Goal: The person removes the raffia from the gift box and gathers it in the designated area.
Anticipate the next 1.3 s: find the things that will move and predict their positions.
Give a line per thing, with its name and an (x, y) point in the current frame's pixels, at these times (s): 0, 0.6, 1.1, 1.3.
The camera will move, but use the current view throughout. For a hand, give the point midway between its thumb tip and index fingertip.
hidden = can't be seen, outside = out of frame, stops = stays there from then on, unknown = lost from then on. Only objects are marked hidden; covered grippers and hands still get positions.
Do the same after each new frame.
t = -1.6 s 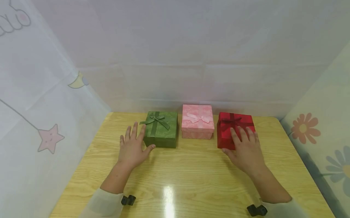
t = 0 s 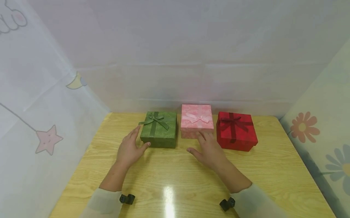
right hand: (187, 141) (173, 139) (167, 137) (166, 137)

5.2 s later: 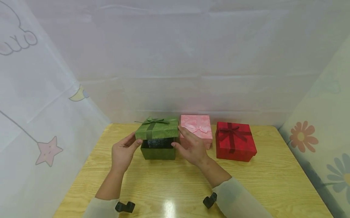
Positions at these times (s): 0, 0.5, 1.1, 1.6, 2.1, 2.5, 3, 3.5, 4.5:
green gift box lid with ribbon bow: (157, 128) (157, 127) (158, 130) (159, 132) (158, 133) (158, 132) (156, 133) (153, 134) (143, 137)
left hand: (134, 136) (135, 137) (136, 137) (135, 136) (134, 136) (134, 137) (134, 141) (131, 142) (121, 145)
right hand: (171, 136) (172, 136) (171, 138) (171, 138) (171, 139) (170, 140) (168, 141) (165, 142) (155, 145)

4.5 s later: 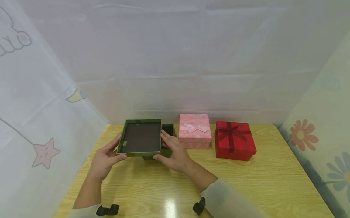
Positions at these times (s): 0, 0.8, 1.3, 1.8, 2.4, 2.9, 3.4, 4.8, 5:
green gift box lid with ribbon bow: (141, 137) (131, 140) (123, 144) (118, 146) (117, 151) (119, 155) (121, 158) (123, 154) (124, 153)
left hand: (119, 146) (108, 149) (100, 153) (95, 155) (93, 159) (97, 161) (101, 163) (104, 161) (104, 159)
right hand: (153, 145) (143, 148) (136, 151) (131, 155) (128, 160) (130, 163) (131, 166) (130, 168) (129, 168)

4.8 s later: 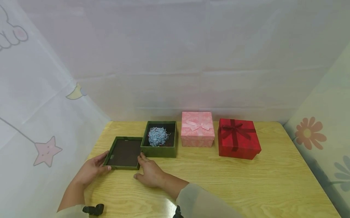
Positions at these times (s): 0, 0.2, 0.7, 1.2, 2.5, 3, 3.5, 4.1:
left hand: (106, 158) (106, 157) (106, 155) (105, 153) (118, 142) (127, 141) (135, 138) (140, 138)
right hand: (132, 166) (131, 165) (130, 164) (130, 163) (134, 150) (141, 141) (148, 134) (148, 130)

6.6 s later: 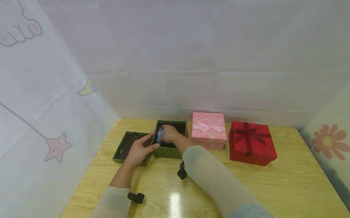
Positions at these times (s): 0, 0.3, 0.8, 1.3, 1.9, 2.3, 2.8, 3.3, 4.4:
bunch of light blue raffia: (160, 135) (160, 137) (160, 139) (160, 137) (165, 135) (170, 133) (177, 135) (189, 136) (214, 146)
right hand: (155, 134) (154, 137) (154, 138) (154, 135) (158, 132) (163, 130) (172, 131) (185, 133) (211, 143)

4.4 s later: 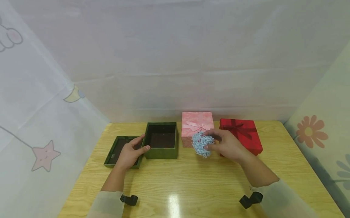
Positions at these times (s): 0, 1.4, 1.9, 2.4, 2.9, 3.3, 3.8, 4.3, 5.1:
bunch of light blue raffia: (202, 144) (232, 159) (240, 164) (249, 166) (257, 167) (263, 167) (272, 167) stops
right hand: (200, 142) (230, 156) (237, 161) (246, 163) (254, 165) (261, 164) (269, 164) (269, 163) (268, 161)

